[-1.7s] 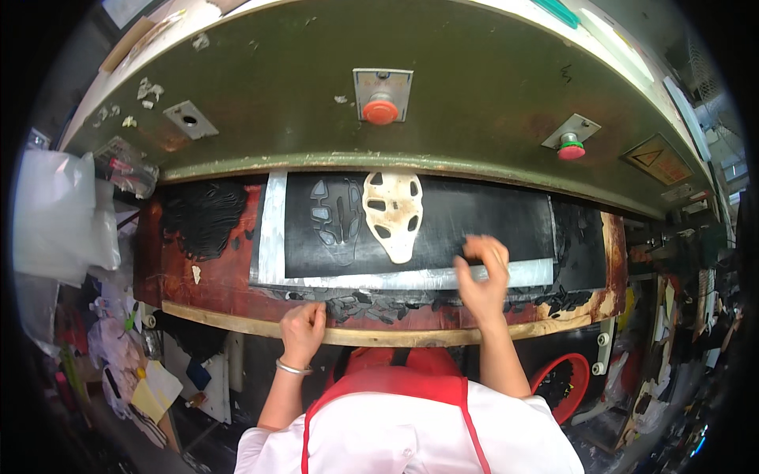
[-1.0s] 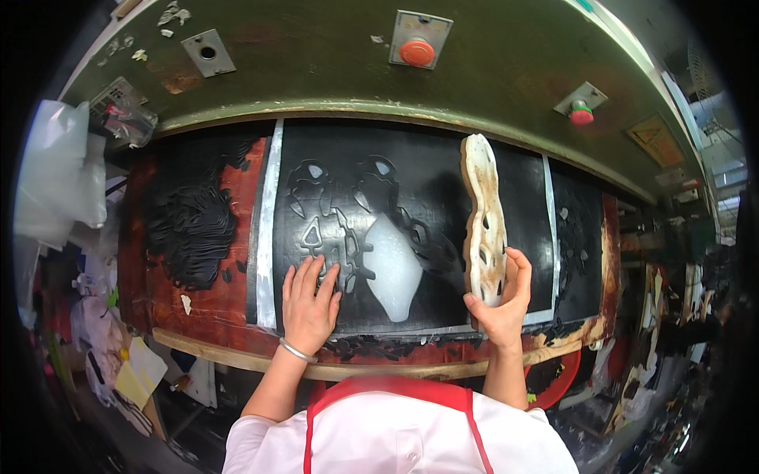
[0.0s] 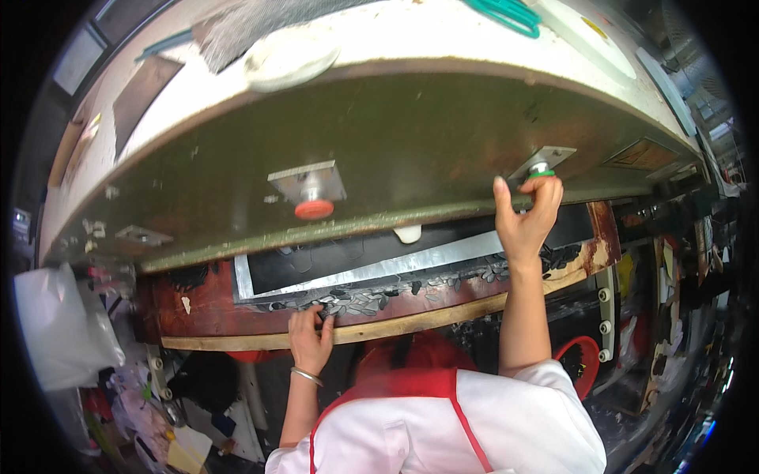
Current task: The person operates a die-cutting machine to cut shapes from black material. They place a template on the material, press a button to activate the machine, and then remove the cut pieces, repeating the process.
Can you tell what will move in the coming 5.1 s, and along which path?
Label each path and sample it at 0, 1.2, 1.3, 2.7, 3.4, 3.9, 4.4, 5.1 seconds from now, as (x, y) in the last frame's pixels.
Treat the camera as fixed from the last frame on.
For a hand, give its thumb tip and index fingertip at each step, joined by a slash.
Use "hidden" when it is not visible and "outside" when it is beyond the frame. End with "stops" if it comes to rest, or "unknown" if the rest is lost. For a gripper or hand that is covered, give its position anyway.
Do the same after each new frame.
cream sole-shaped cutting die: (408, 232) (409, 276) (410, 286) (470, 232) (470, 232) (470, 232) (493, 267) (572, 301)
large black material sheet: (344, 255) (403, 293) (397, 293) (369, 239) (369, 239) (369, 239) (369, 276) (394, 298)
red-brown sliding table with cutting board: (379, 284) (406, 322) (406, 322) (403, 291) (334, 270) (310, 282) (425, 306) (425, 306)
left hand: (324, 313)/(317, 305) (316, 356)/(310, 340) (326, 362)/(318, 340) (325, 321)/(323, 308) (351, 304)/(347, 305) (376, 338)/(370, 341) (411, 335)/(403, 317) (439, 381)/(459, 364)
right hand: (496, 181)/(523, 191) (385, 326)/(407, 278) (393, 335)/(415, 292) (501, 195)/(521, 196) (457, 297)/(457, 283) (485, 270)/(512, 249) (496, 300)/(518, 262) (544, 330)/(574, 309)

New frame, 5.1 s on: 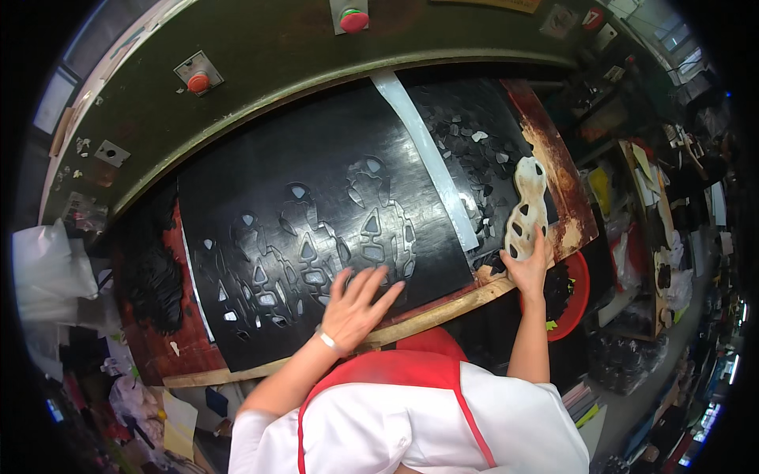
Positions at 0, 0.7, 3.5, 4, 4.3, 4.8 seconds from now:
large black material sheet: (320, 225) (327, 212) (323, 188) (299, 232) (310, 217) (302, 204)
bunch of black cut-out pieces: hidden (258, 122) hidden (238, 287) (195, 265) (79, 226)
left hand: (377, 310)/(390, 283) (244, 78)/(269, 89) (43, 157)/(56, 138) (276, 343)/(274, 331) (145, 259)/(159, 257) unknown
right hand: (505, 252)/(535, 223) (385, 305)/(389, 270) (326, 314)/(322, 300) (301, 349)/(288, 336) (315, 327)/(319, 329) (330, 331)/(333, 326)

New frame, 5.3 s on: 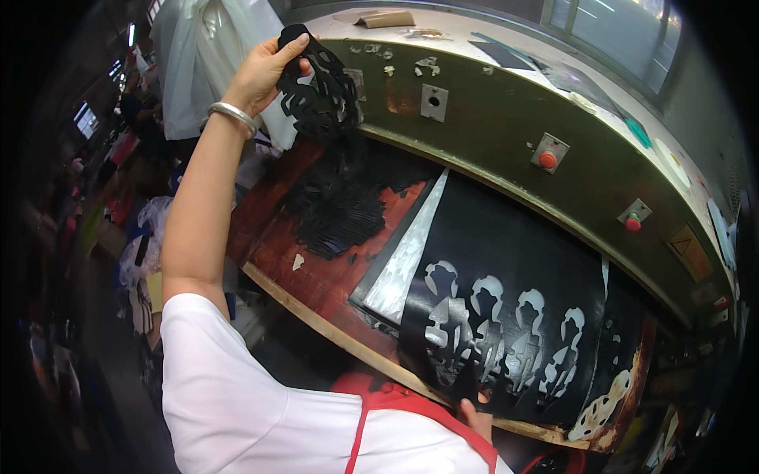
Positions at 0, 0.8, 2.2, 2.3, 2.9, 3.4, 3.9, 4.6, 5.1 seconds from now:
cream sole-shaped cutting die: (602, 406) (602, 406) (600, 407) (599, 413) (599, 415) (502, 282) (460, 250) (476, 207) (476, 207)
large black material sheet: (504, 290) (500, 298) (509, 295) (519, 306) (498, 309) (488, 282) (499, 279) (520, 237) (520, 243)
bunch of black cut-out pieces: (320, 95) (348, 185) hidden hidden (342, 190) stops
left hand: (306, 39)/(315, 44) (365, 196)/(373, 179) (378, 278)/(397, 248) (375, 289)/(388, 258) (377, 259)/(369, 252) (404, 278)/(404, 257) (414, 269)/(413, 247) (424, 217)/(424, 215) (436, 229)/(431, 215)
right hand: (464, 402)/(462, 394) (474, 443)/(470, 442) (587, 428)/(602, 417) (596, 441)/(602, 419) (603, 440)/(599, 415) (486, 330)/(512, 300) (441, 288)/(464, 266) (632, 225)/(653, 239) (604, 286)/(618, 294)

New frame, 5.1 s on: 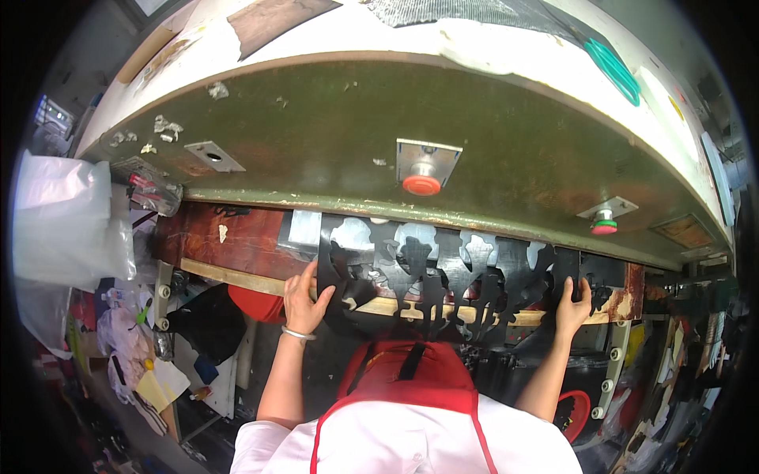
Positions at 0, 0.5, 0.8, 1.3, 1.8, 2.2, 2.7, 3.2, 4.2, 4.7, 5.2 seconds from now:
cream sole-shaped cutting die: (378, 220) (378, 220) (362, 254) (430, 308) (419, 267) (419, 243) (419, 243) (419, 243) (493, 326) (470, 267) hidden
large black material sheet: (445, 261) (439, 276) (438, 289) (414, 307) (432, 300) (440, 277) (441, 266) (436, 288) (427, 313) (424, 292) (413, 265)
red-brown sliding table with cutting board: (409, 267) (407, 275) (393, 293) (393, 293) (393, 293) (393, 293) (408, 269) (406, 285) (393, 331) (402, 301) (423, 271)
left hand: (332, 287)/(319, 272) (313, 328)/(306, 325) (316, 305)/(317, 289) (319, 345)/(317, 327) (317, 314)/(315, 295) (302, 267)/(301, 262) (320, 264)/(313, 268) (304, 311)/(309, 313) (304, 380)/(311, 385) (304, 325)/(310, 331) (296, 237)/(301, 249)
right hand: (569, 271)/(590, 270) (562, 303)/(575, 296) (350, 320)/(367, 270) (413, 382)/(448, 331) (403, 320)/(438, 274) (591, 215)/(634, 223) (570, 264)/(582, 267) (559, 317)/(571, 313) (467, 383)/(513, 345) (487, 272)/(542, 249) (568, 221)/(621, 224)

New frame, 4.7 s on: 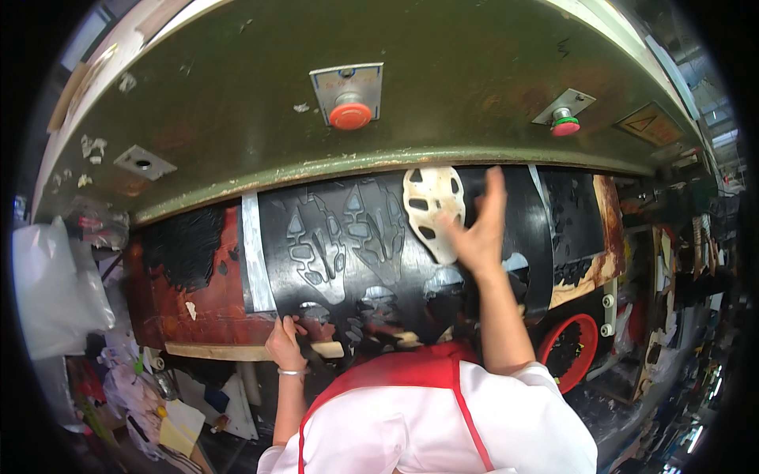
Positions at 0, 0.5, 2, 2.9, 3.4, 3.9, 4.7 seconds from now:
cream sole-shaped cutting die: (434, 206) hidden (530, 252) (488, 183) (488, 183) (488, 183) (507, 265)
large black material sheet: (397, 249) (372, 230) (383, 265) (384, 246) (365, 231) (375, 191) (379, 233)
red-brown sliding table with cutting board: (374, 261) (386, 222) (386, 296) (388, 255) (373, 241) (398, 195) (379, 233)
left hand: (286, 316)/(294, 321) (252, 228)/(260, 240) (289, 375)/(299, 385) (273, 287)/(281, 303) (253, 226)/(253, 242) (250, 240)/(253, 240) (312, 313)/(310, 302)
right hand: (453, 206)/(505, 170) (524, 135)/(580, 128) (510, 304)/(544, 268) (530, 152)/(576, 145) (519, 143)/(580, 135) (521, 217)/(526, 218) (478, 304)/(513, 254)

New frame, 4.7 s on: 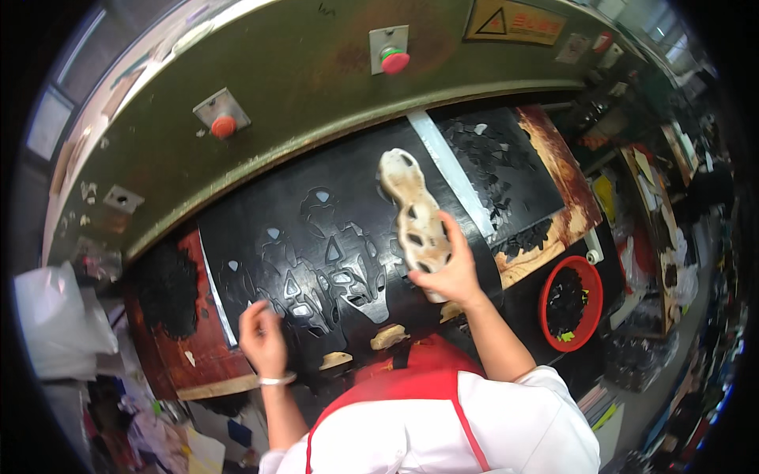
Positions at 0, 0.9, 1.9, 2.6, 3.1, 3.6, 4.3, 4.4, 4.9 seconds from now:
cream sole-shaped cutting die: (417, 219) (529, 209) (527, 220) stops
large black material sheet: (338, 243) (338, 243) (340, 233) (335, 223) (345, 228) (345, 220) stops
bunch of black cut-out pieces: hidden (417, 238) (330, 238) (174, 86) (300, 286) (290, 280) (113, 214) (116, 214) (251, 309)
left hand: (271, 316)/(268, 306) (418, 294)/(419, 266) (355, 291)/(354, 269) (152, 66)/(161, 75) (347, 342)/(341, 327) (288, 288)/(301, 283) (47, 176)/(58, 171) (42, 178)/(53, 172) (298, 371)/(292, 357)
right hand: (417, 270)/(440, 213) (513, 248)/(541, 216) (402, 306)/(404, 307) (399, 320)/(404, 310) (366, 328)/(363, 329) (312, 317)/(329, 330) (323, 329)/(330, 332) (321, 332)/(327, 334) (309, 356)/(312, 359)

